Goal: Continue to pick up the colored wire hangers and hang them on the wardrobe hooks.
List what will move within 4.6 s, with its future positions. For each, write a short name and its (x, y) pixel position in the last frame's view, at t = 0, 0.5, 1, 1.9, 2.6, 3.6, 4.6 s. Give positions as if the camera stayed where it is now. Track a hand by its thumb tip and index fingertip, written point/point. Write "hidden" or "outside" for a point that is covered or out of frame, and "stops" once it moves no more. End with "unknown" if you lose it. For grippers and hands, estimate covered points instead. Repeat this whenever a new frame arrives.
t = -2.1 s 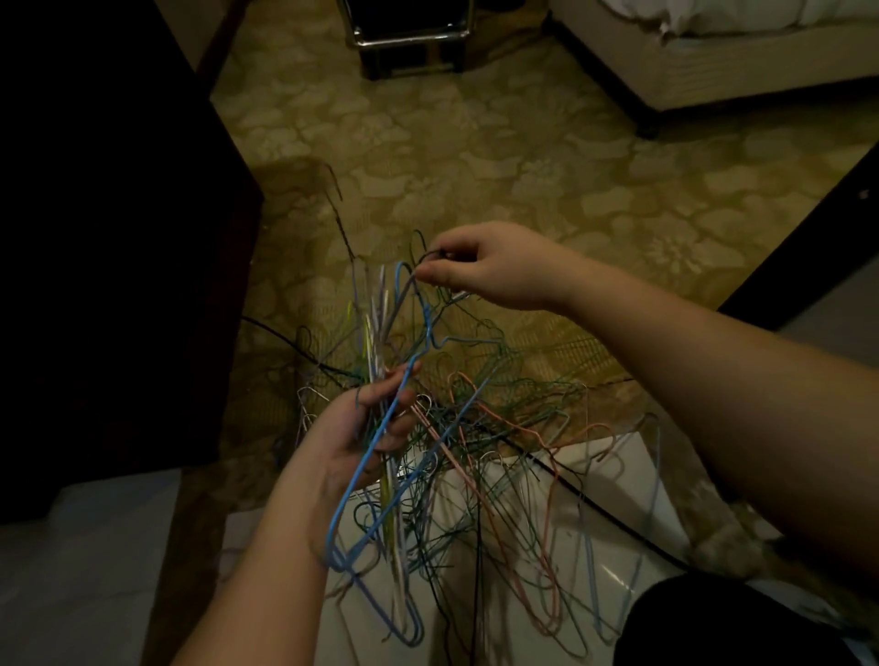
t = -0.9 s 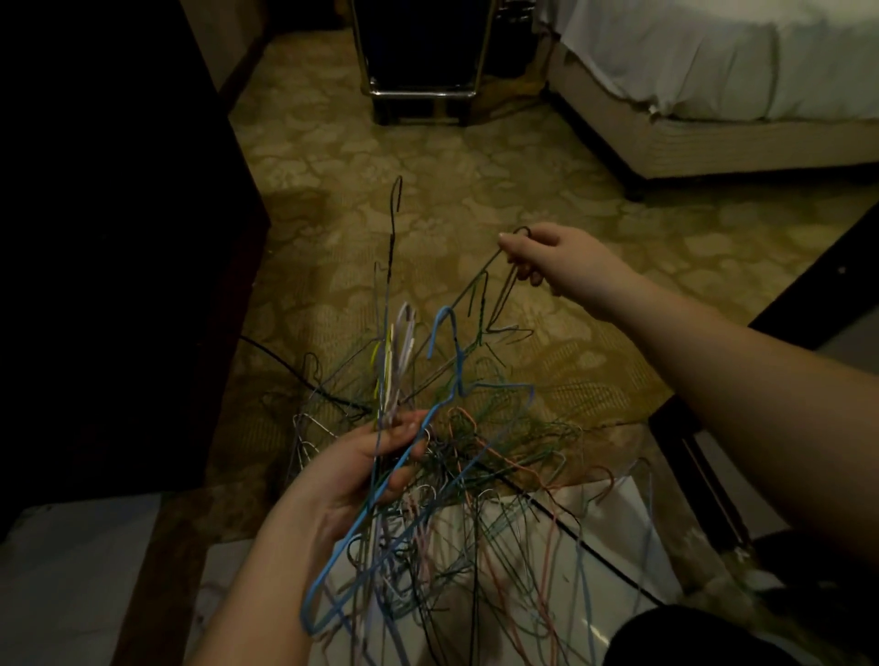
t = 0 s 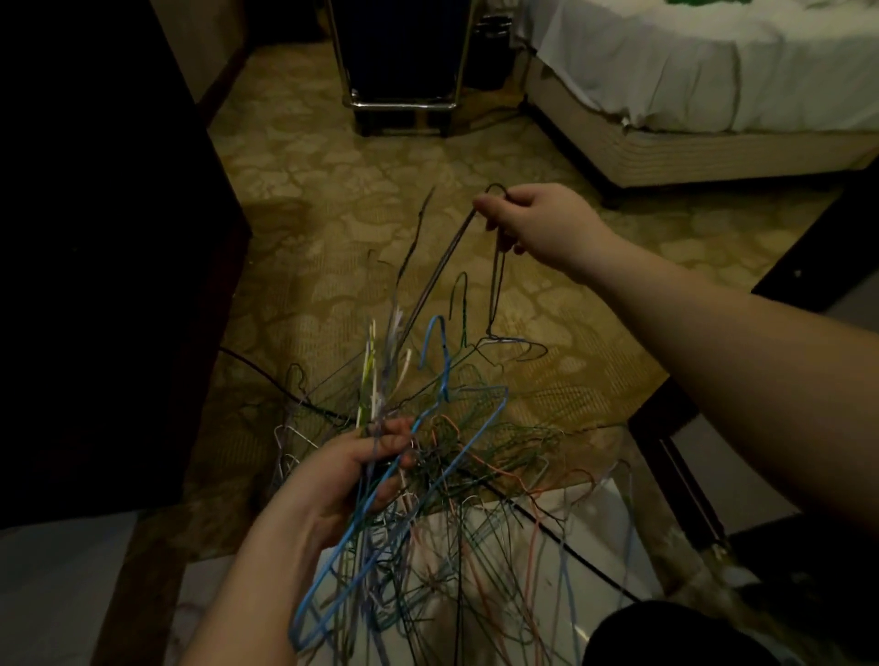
bunch of colored wire hangers: (371, 467) (345, 444) (379, 437) (332, 527) hidden hidden hidden
bright blue hanger: (409, 467) (408, 425) (431, 419) (383, 523) hidden hidden hidden
thin dark green wire hanger: (446, 398) (437, 370) (450, 367) (404, 370) hidden hidden hidden
lavender hanger: hidden (343, 437) (374, 424) (329, 496) hidden hidden hidden
thin blue-gray wire hanger: (385, 343) (311, 325) (343, 326) (186, 304) hidden hidden hidden
gray wire hanger: (450, 316) (485, 370) (519, 443) hidden hidden hidden hidden
left hand: (408, 448)/(415, 431) (376, 404)/(410, 391) (410, 401)/(418, 394) (387, 448)/(428, 453) unknown
right hand: (476, 193)/(484, 228) (588, 279)/(585, 298) (639, 446)/(636, 459) (482, 353)/(452, 324) unknown

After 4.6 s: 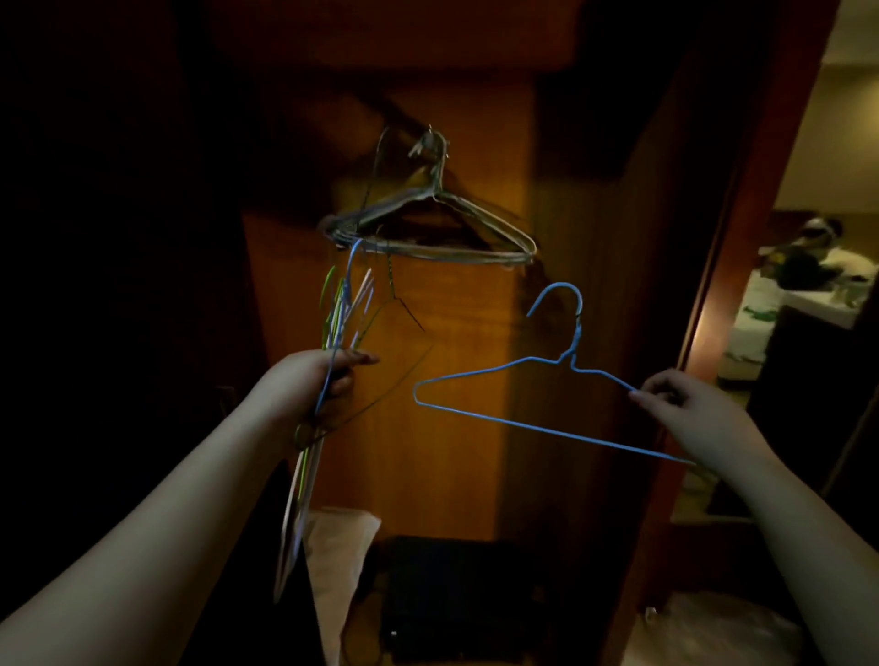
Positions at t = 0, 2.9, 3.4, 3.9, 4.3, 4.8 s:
bunch of colored wire hangers: (319, 412) hidden hidden (360, 303) (363, 307) (358, 313)
bright blue hanger: (556, 394) hidden hidden (436, 221) stops
thin dark green wire hanger: (378, 350) hidden hidden (356, 273) (358, 278) (355, 285)
lavender hanger: (323, 398) hidden hidden (359, 299) (361, 304) (358, 310)
thin blue-gray wire hanger: (343, 288) hidden hidden (310, 230) (313, 234) (313, 239)

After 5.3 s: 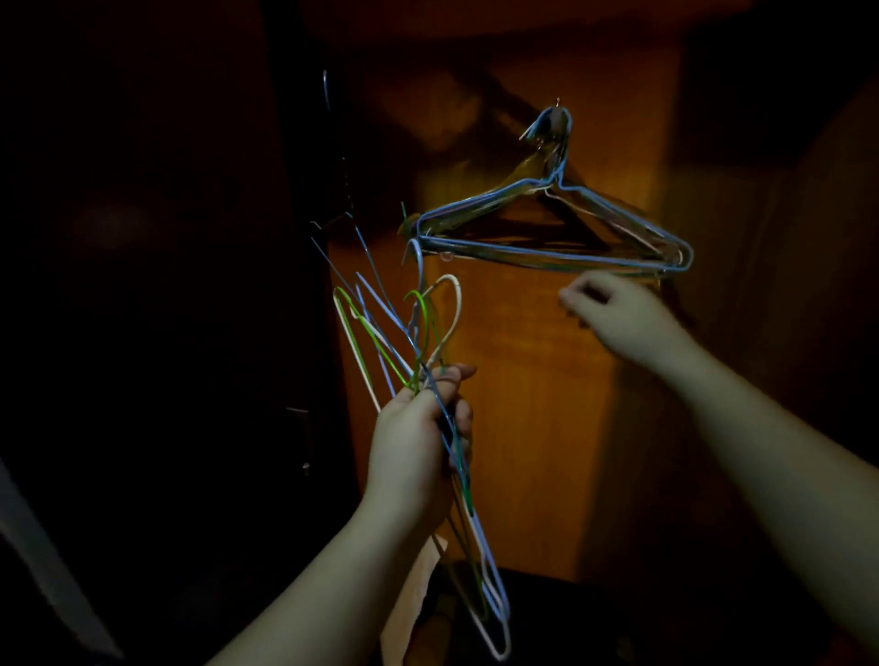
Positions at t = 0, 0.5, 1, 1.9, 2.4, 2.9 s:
bunch of colored wire hangers: (426, 412) (412, 540) (441, 558) (368, 580) (392, 543) (414, 508)
thin dark green wire hanger: (429, 364) (425, 488) (455, 478) (564, 485) (611, 423) (605, 470)
lavender hanger: (429, 405) (416, 523) (438, 532) (374, 581) (399, 545) (423, 510)
thin blue-gray wire hanger: (374, 295) (360, 396) (421, 441) (402, 467) (393, 431) (384, 395)
left hand: (448, 373)/(470, 371) (448, 486)/(465, 471) (487, 524)/(501, 506) (407, 527)/(424, 542) unknown
right hand: (559, 291)/(562, 308) (452, 549)/(443, 586) (500, 579)/(486, 577) (658, 549)/(637, 563) (757, 500)/(735, 502) (765, 526)/(745, 534)

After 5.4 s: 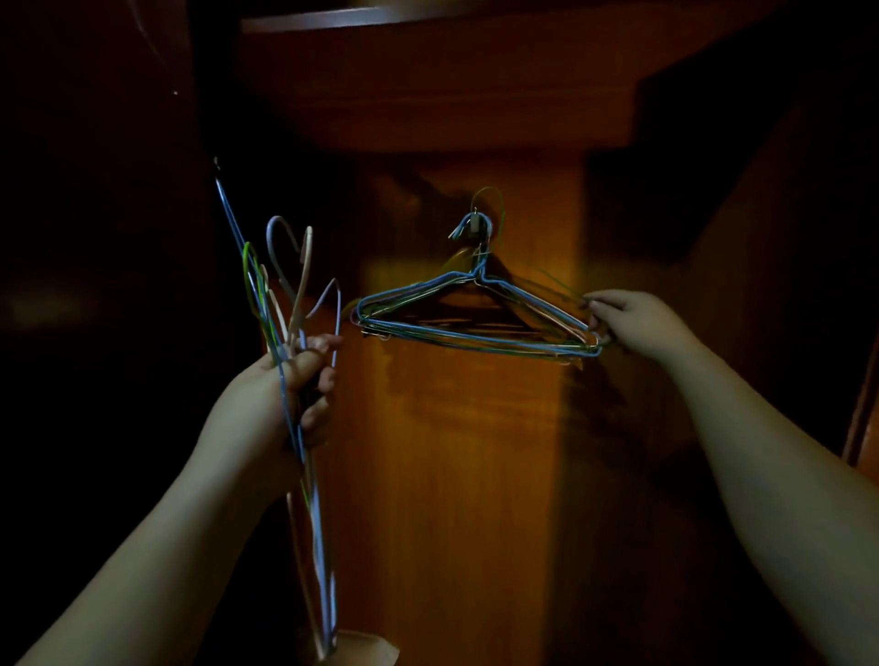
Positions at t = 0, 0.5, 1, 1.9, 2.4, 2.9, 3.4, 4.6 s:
bunch of colored wire hangers: hidden hidden (297, 412) (272, 480) (241, 599) outside outside (331, 589)
lavender hanger: hidden hidden (304, 412) (277, 480) (247, 598) outside (361, 649) (475, 610)
thin blue-gray wire hanger: hidden hidden (271, 284) (249, 336) (230, 447) (268, 501) (271, 523) (419, 486)

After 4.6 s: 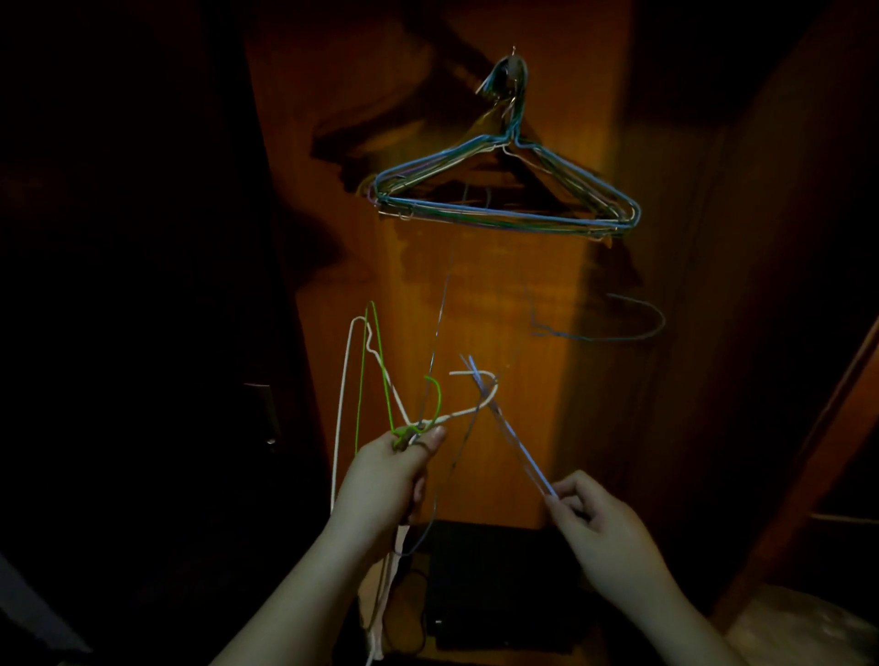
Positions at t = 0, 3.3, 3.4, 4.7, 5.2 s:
bunch of colored wire hangers: (391, 439) hidden hidden (264, 394) (249, 439)
lavender hanger: (522, 453) hidden hidden (515, 181) (515, 181)
thin blue-gray wire hanger: (467, 350) hidden hidden (353, 245) (346, 274)

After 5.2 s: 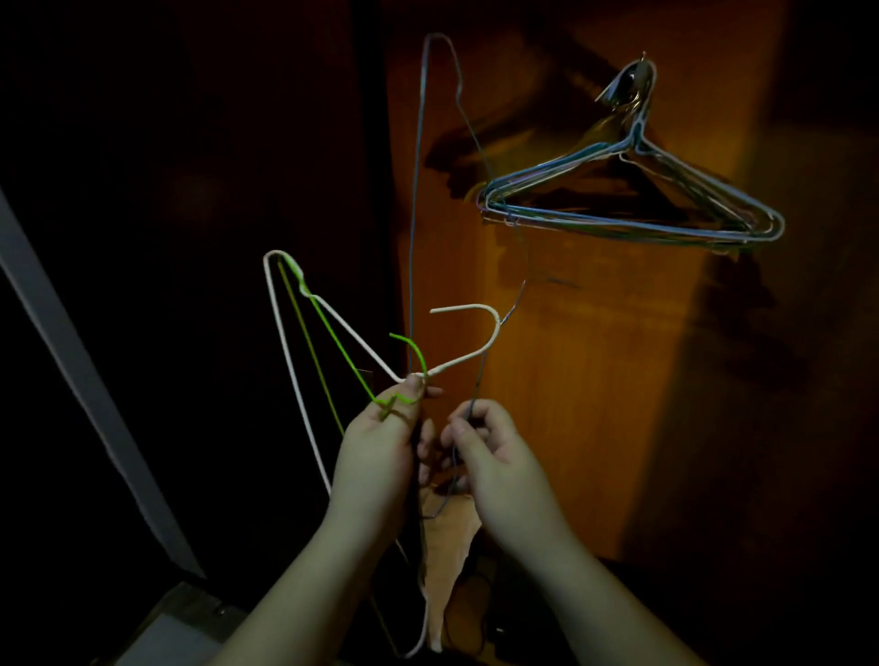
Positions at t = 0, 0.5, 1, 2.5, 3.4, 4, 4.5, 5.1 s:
bunch of colored wire hangers: (371, 412) (382, 419) (350, 413) (465, 255) (466, 253) (459, 270) (446, 299) (420, 356)
thin blue-gray wire hanger: (464, 275) (544, 252) (556, 259) (625, 161) (630, 179) (632, 184) stops
left hand: (414, 376)/(444, 393) (412, 391)/(433, 397) (368, 381)/(391, 383) (480, 178)/(506, 193) (481, 182)/(508, 197) (473, 202)/(500, 216) (462, 227)/(483, 242) (446, 304)/(471, 312)
right hand: (452, 412)/(441, 425) (503, 403)/(489, 401) (612, 405)/(596, 399) (716, 186)/(710, 187) (720, 194)/(714, 201) (717, 197)/(722, 216) (726, 202)/(751, 183) (465, 401)/(459, 416)

